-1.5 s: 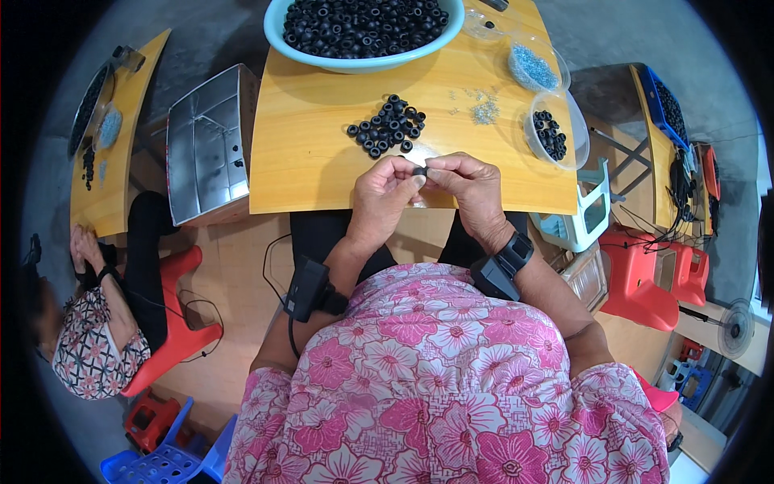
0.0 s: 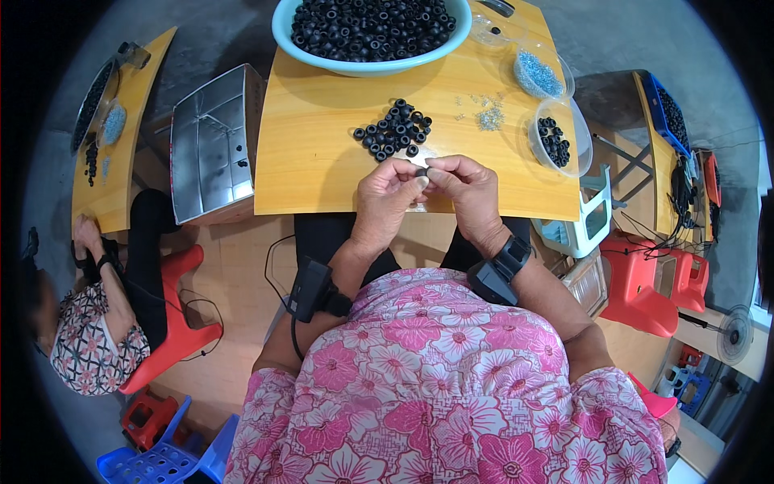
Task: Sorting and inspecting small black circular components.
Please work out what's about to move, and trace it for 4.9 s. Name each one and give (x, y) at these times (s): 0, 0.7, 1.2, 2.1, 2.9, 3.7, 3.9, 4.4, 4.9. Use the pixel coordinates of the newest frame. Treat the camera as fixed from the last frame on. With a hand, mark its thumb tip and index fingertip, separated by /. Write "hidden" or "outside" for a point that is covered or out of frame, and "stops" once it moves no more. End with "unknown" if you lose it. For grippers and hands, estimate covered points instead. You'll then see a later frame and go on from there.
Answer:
black plastic ring: (421, 173) (422, 175) (426, 177) stops
left hand: (423, 180)/(422, 174) (421, 180)/(422, 175) (422, 183)/(423, 173) (429, 196)/(428, 181) (428, 195)/(430, 182) (426, 193)/(424, 185) stops
right hand: (432, 173)/(427, 166) (439, 169)/(428, 166) (445, 172)/(428, 166) (444, 179)/(428, 190) (444, 181)/(429, 195) (439, 179)/(433, 180) (438, 179)/(431, 180) stops

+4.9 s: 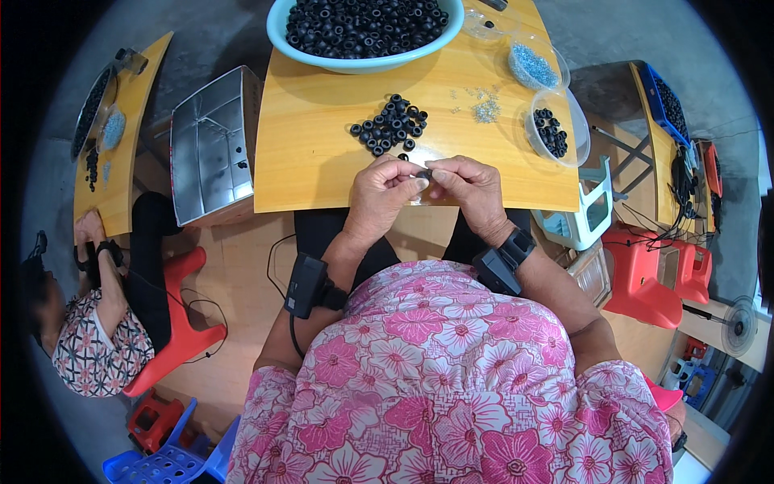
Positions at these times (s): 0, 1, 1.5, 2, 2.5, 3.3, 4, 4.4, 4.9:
left hand: (422, 183)/(421, 175) (420, 185)/(420, 174) (424, 188)/(424, 174) (422, 192)/(427, 180) (426, 196)/(433, 177) (433, 206)/(432, 166) (429, 192)/(429, 162) stops
right hand: (435, 175)/(428, 168) (437, 171)/(427, 169) (440, 176)/(426, 187) (438, 178)/(425, 189) (440, 184)/(427, 190) (429, 198)/(421, 178) (430, 186)/(418, 171) (424, 184)/(419, 168) (425, 183)/(419, 170)

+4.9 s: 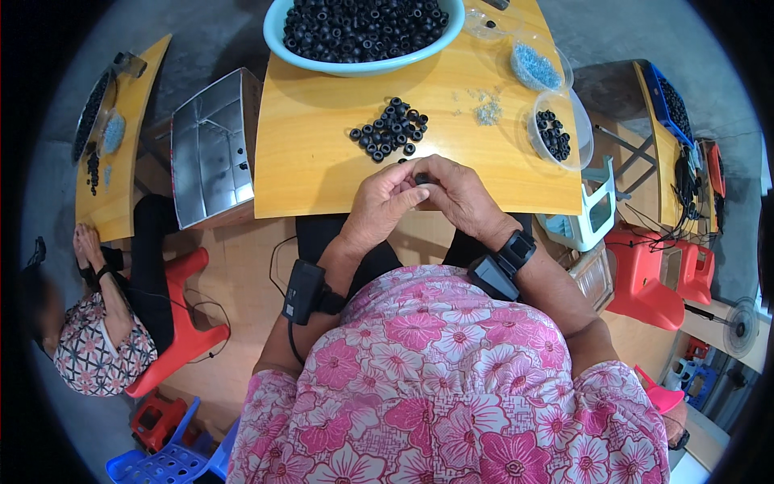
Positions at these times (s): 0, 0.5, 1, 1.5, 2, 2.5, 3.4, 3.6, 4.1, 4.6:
black plastic ring: (421, 179) (553, 127) (572, 130) hidden hidden hidden hidden hidden hidden hidden
black plastic ring: (423, 119) (423, 119) (423, 119) (423, 119) (419, 122) (430, 143) (413, 177) stops
left hand: (427, 192)/(428, 169) (422, 204)/(426, 164) (414, 202)/(419, 167) (417, 198)/(426, 181) (417, 197)/(421, 181) (415, 187)/(417, 168) (411, 186)/(412, 176) (411, 187)/(412, 177) (412, 181)/(411, 173) (415, 181)/(413, 174)
right hand: (422, 189)/(417, 176) (558, 130)/(551, 131) (583, 129)/(568, 125) (463, 137)/(460, 123) (434, 130)/(423, 117) (434, 154)/(438, 144) (463, 120)/(459, 116) (456, 123)/(461, 126) (448, 148)/(458, 150) (441, 161)/(440, 156)

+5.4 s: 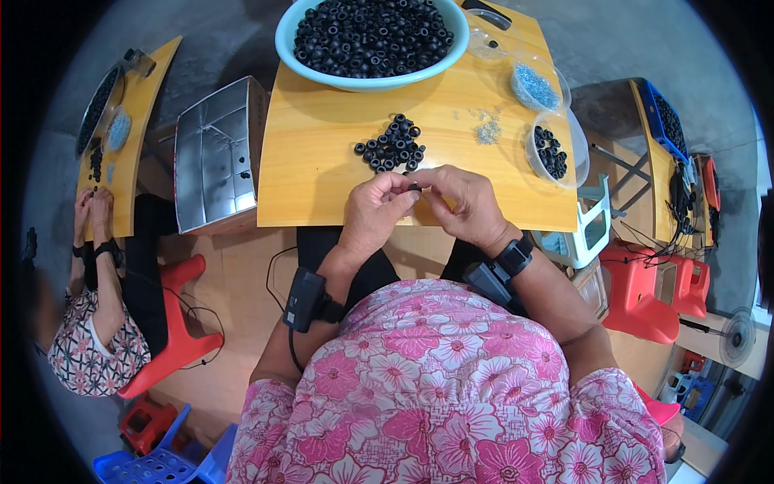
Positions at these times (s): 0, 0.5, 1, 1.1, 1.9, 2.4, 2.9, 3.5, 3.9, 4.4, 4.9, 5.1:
black plastic ring: (415, 189) (416, 192) (415, 188) (415, 186) (407, 178) (411, 179) (405, 169) (386, 179) (388, 183) (377, 178) (359, 173) (358, 174)
small black insert: hidden (423, 148) (430, 162) (429, 172) (415, 177) (417, 197) hidden hidden hidden hidden hidden hidden
left hand: (415, 195)/(413, 191) (416, 200)/(415, 194) (415, 197)/(414, 190) (415, 196)/(416, 188) (407, 188)/(407, 178) (416, 188)/(415, 177) (404, 176)/(399, 169) (391, 185)/(385, 177) (393, 192)/(387, 180) (381, 185)/(376, 177) (362, 177)/(358, 169) (362, 177)/(359, 169)
right hand: (433, 197)/(414, 175) (435, 157)/(428, 146) (436, 167)/(433, 160) (437, 178)/(433, 170) (419, 185)/(416, 175) (417, 178)/(412, 176) (426, 168)/(416, 165) (434, 169)/(434, 163) (429, 169)/(430, 156) (423, 170)/(423, 161) (414, 178)/(411, 167) (406, 198)/(401, 185)

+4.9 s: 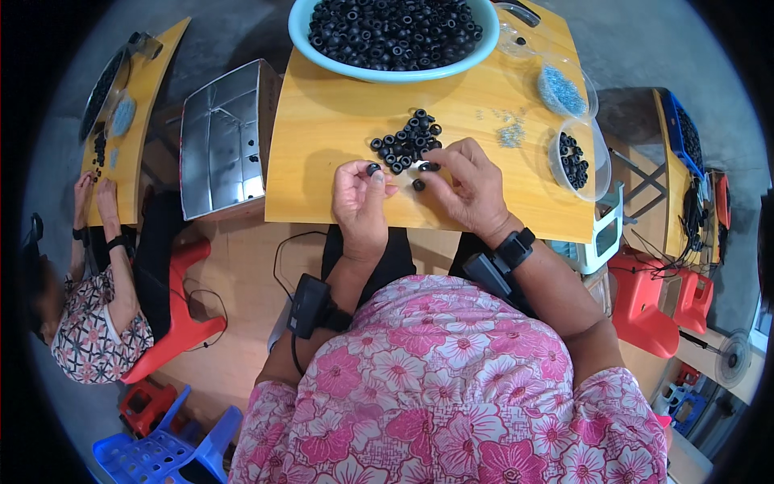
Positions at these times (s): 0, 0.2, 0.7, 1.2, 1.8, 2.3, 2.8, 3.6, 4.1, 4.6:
black plastic ring: (374, 169) (373, 170) (380, 169) (385, 169) (391, 170) (416, 178) (435, 177) stops
left hand: (376, 173)/(373, 164) (377, 173)/(374, 164) (385, 173)/(380, 165) (392, 175)/(384, 164) (395, 177)/(388, 167) (420, 188)/(415, 178) (437, 185)/(434, 174) (439, 188)/(435, 181) stops
right hand: (431, 178)/(429, 166) (421, 198)/(417, 184) (432, 168)/(428, 157) (423, 169)/(422, 155) (435, 187)/(434, 179) (445, 190)/(444, 183) (462, 174)/(453, 168) (453, 179)/(445, 172) stops

